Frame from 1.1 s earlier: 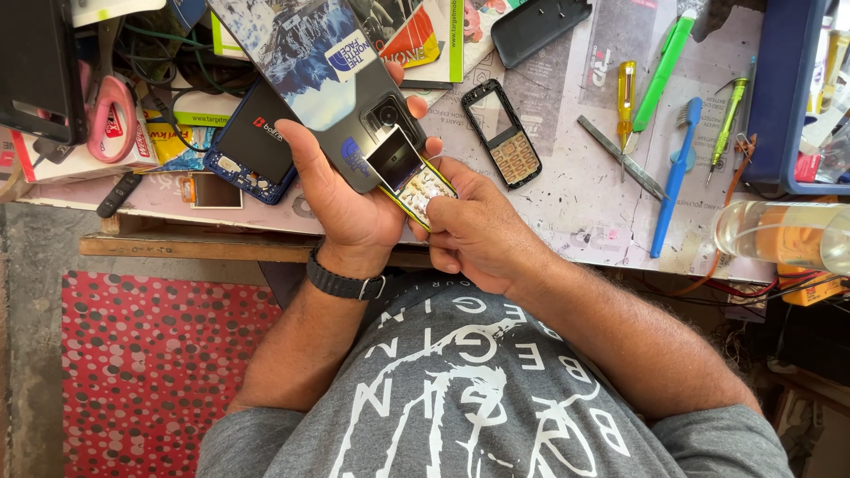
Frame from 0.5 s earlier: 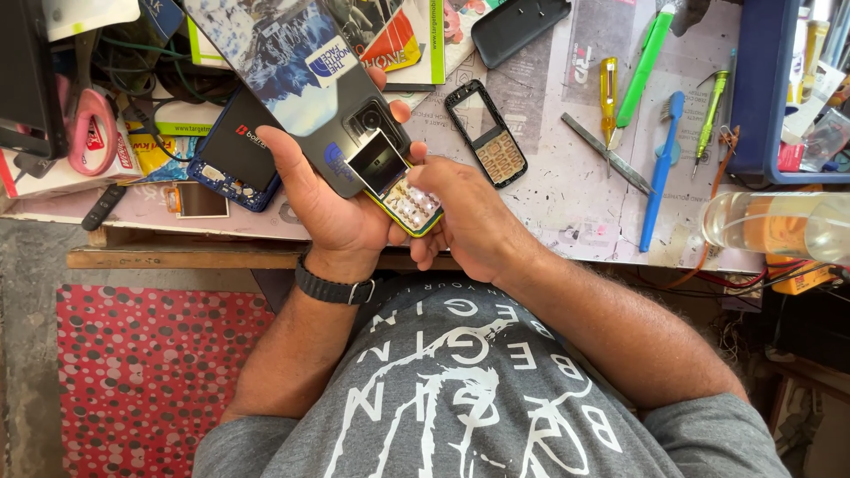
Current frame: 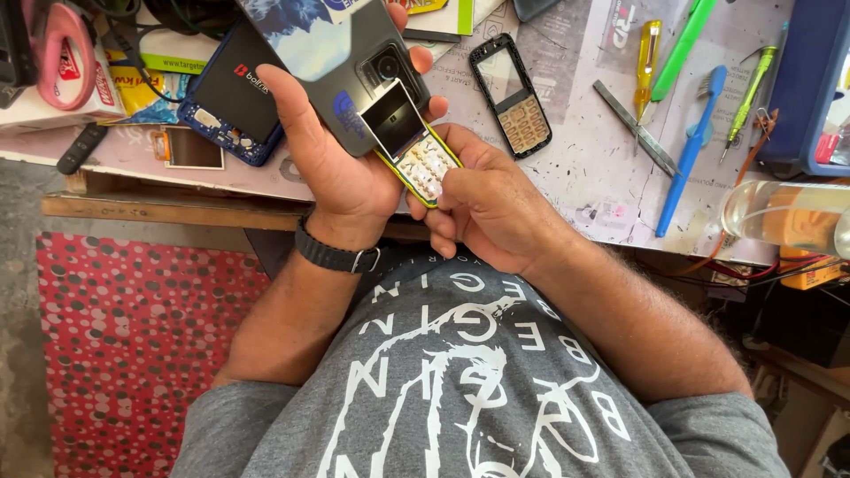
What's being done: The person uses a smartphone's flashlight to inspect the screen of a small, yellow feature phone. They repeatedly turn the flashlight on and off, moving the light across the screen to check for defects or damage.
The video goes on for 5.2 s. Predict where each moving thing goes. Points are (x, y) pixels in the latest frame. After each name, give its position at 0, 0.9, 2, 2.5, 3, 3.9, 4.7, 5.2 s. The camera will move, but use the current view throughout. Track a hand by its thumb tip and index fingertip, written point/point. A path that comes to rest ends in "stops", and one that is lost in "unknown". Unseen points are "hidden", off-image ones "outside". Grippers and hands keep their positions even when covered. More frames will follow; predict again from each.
smartphone with mountain-print back: (335, 56) (312, 28) (309, 25) (307, 21) (304, 12) (341, 50) (335, 41) (337, 58)
small yellow feature phone: (413, 145) (407, 145) (404, 146) (397, 145) (398, 145) (392, 134) stops
left hand: (254, 83)/(372, 31) (252, 80)/(372, 26) (248, 81)/(364, 23) (251, 88)/(355, 36) (249, 80)/(341, 14) (258, 54)/(373, 16) (256, 58)/(368, 15) (257, 71)/(367, 22)
right hand: (437, 185)/(413, 151) (423, 189)/(404, 145) (420, 186)/(402, 142) (421, 133)/(398, 152) (443, 92)/(378, 140) (444, 157)/(434, 141) (424, 136)/(400, 142) (398, 153)/(389, 139)

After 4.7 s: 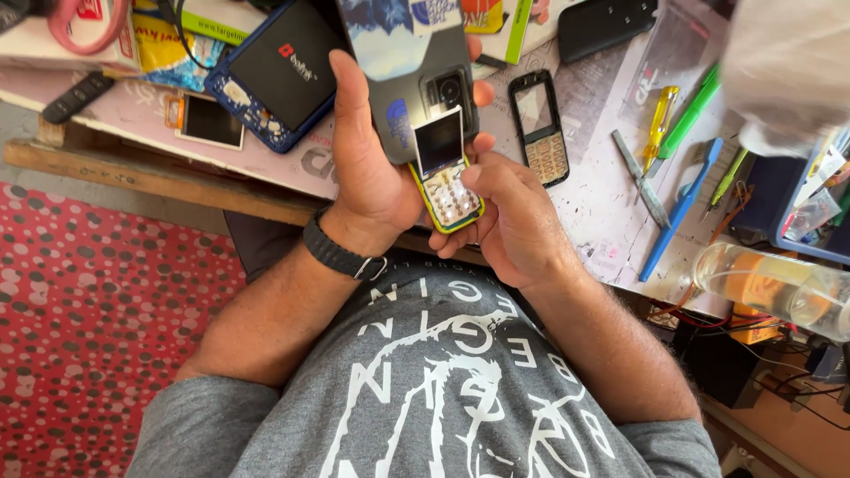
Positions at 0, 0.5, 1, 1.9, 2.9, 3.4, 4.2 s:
smartphone with mountain-print back: (409, 64) (406, 81) (394, 71) (391, 77) (389, 68) (396, 71) (401, 77)
left hand: (321, 64)/(447, 43) (321, 80)/(443, 49) (311, 86)/(434, 52) (306, 89)/(433, 56) (309, 92)/(433, 56) stops
right hand: (472, 176)/(440, 174) (443, 187)/(430, 170) (428, 185)/(415, 177) (427, 191)/(417, 174) (430, 197)/(420, 184) (458, 188)/(430, 178) (448, 189)/(430, 178)

